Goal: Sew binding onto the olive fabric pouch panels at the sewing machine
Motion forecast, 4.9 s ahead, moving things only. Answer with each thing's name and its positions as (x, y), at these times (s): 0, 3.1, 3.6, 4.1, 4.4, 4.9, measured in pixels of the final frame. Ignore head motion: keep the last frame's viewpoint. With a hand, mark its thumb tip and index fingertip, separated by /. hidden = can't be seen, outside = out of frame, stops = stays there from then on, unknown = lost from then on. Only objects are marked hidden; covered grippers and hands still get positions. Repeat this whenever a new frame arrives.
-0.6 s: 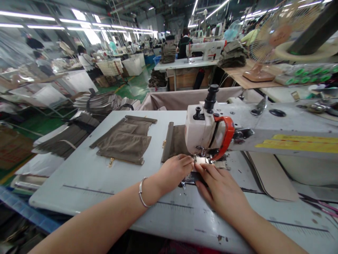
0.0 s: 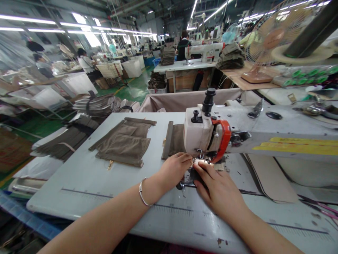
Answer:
olive fabric pouch panel: (175, 141) (169, 115) stops
olive fabric pouch panel: (123, 149) (123, 149) (123, 149) (123, 149) (121, 149) (130, 176)
beige rounded strip: (200, 163) (176, 108) stops
beige rounded strip: (273, 177) (201, 215) (201, 216) (199, 208) (197, 204) (198, 205)
left hand: (191, 168)/(195, 165) (192, 182)/(196, 173) (191, 180)/(196, 171) (163, 171)/(168, 159) (137, 172)/(144, 166) (127, 151)/(127, 148)
right hand: (198, 182)/(195, 165) (218, 239)/(212, 212) (216, 232)/(209, 210) unknown

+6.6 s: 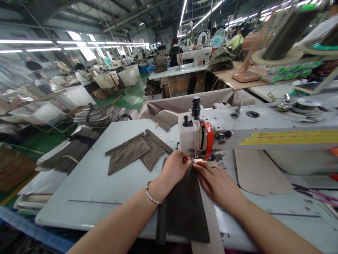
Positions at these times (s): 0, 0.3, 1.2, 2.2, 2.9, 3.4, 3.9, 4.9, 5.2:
olive fabric pouch panel: (184, 205) (183, 205) (180, 197) (177, 165) (174, 148) (173, 144) (173, 142) (170, 120) (170, 120)
beige rounded strip: (208, 209) (208, 208) (203, 201) (198, 171) (198, 163) (197, 163) (198, 162) (181, 113) (181, 113)
left hand: (189, 162)/(190, 163) (191, 174)/(195, 168) (198, 248)/(205, 236) (191, 198)/(199, 193) (190, 172)/(194, 171) (189, 164)/(195, 163) (188, 164)/(193, 163) (184, 157)/(187, 153) (181, 167)/(183, 158)
right hand: (202, 177)/(194, 166) (203, 178)/(194, 167) (214, 219)/(200, 204) (211, 203)/(199, 190) (202, 182)/(196, 171) (199, 177)/(194, 164) (200, 176)/(194, 166) (243, 170)/(263, 155) (244, 168)/(255, 150)

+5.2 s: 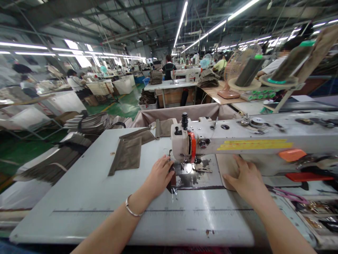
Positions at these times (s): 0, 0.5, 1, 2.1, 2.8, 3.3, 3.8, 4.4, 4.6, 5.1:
olive fabric pouch panel: (127, 153) (127, 153) (127, 153) (127, 153) (141, 203) (172, 208) (175, 205) (175, 204) (175, 207) (172, 206)
beige rounded strip: (230, 170) (234, 170) (193, 210) (188, 197) (190, 205) (197, 208) stops
left hand: (173, 172)/(175, 163) (173, 171)/(177, 164) (184, 184)/(187, 178) (153, 151)/(157, 147) (156, 159)/(159, 162) (179, 169)/(181, 170) (179, 167)/(180, 169) (184, 183)/(186, 172) (184, 188)/(185, 174) (183, 187)/(186, 174)
right hand: (227, 172)/(235, 156) (237, 169)/(238, 159) (204, 233)/(198, 211) (200, 205)/(193, 194) (193, 186)/(185, 181) (190, 181)/(185, 170) (190, 180)/(185, 169) (191, 182)/(185, 173) (191, 182)/(185, 175) (192, 185)/(186, 176)

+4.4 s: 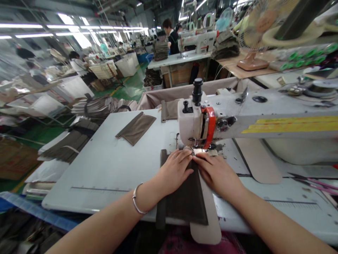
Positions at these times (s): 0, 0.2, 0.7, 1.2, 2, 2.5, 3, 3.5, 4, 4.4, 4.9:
olive fabric pouch panel: (182, 192) (183, 194) (180, 193) (179, 192) (180, 189) (178, 181) (177, 171) (177, 168) (177, 157) (176, 149) (173, 138)
beige rounded strip: (206, 195) (207, 198) (206, 197) (206, 196) (206, 192) (202, 183) (200, 172) (201, 170) (200, 161) (199, 157) (198, 153)
left hand: (192, 169)/(195, 158) (192, 174)/(194, 160) (192, 174)/(195, 160) (191, 174)/(195, 160) (192, 171)/(195, 159) (199, 225)/(202, 205) (193, 211)/(202, 205) (194, 209)/(202, 204) (192, 193)/(200, 188) (191, 178)/(197, 174) (191, 164)/(195, 162)
right hand: (201, 168)/(194, 159) (201, 169)/(194, 160) (202, 172)/(195, 162) (202, 172)/(194, 163) (203, 171)/(195, 161) (210, 195)/(198, 181) (212, 200)/(199, 187) (212, 200)/(199, 187) (212, 194)/(199, 184) (209, 186)/(198, 175) (202, 173)/(196, 162)

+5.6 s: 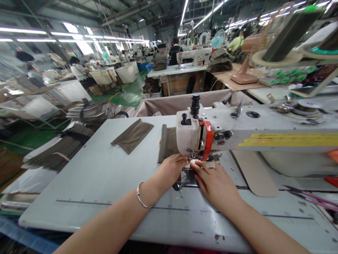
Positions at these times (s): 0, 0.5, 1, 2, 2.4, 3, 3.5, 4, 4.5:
olive fabric pouch panel: (133, 135) (133, 135) (133, 135) (133, 135) (133, 135) (133, 135) (133, 135) (136, 146) (143, 179)
beige rounded strip: (256, 173) (256, 173) (250, 169) (259, 177) (203, 211) (199, 209) (197, 207) (195, 197) (196, 202)
left hand: (187, 166)/(191, 165) (184, 164)/(190, 164) (185, 167)/(191, 166) (180, 169)/(185, 161) (190, 182)/(194, 174) (189, 179)/(193, 169) (189, 179)/(194, 169) (147, 153)/(145, 155) (143, 149)/(143, 148)
right hand: (198, 176)/(192, 163) (198, 176)/(192, 166) (248, 170)/(259, 154) (266, 175)/(271, 160) unknown

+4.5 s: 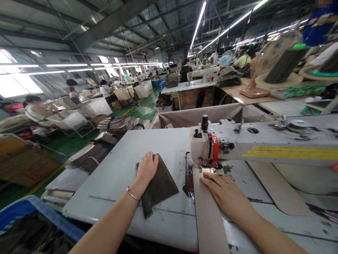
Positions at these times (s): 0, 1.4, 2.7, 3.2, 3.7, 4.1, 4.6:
olive fabric pouch panel: (157, 185) (190, 212) (192, 210) (190, 198) (187, 185) (187, 174) (185, 163)
beige rounded strip: (208, 211) (214, 216) (215, 215) (212, 204) (209, 188) (208, 179) (206, 175)
left hand: (159, 157)/(158, 156) (201, 188)/(203, 178) (202, 189)/(204, 178) (207, 229)/(209, 209) (203, 230)/(212, 225) (201, 212)/(209, 207) (200, 192)/(203, 190)
right hand: (213, 188)/(202, 179) (211, 189)/(203, 178) (212, 189)/(204, 179) (218, 211)/(207, 195) (221, 219)/(208, 203) (219, 215)/(207, 200) (214, 203)/(204, 189)

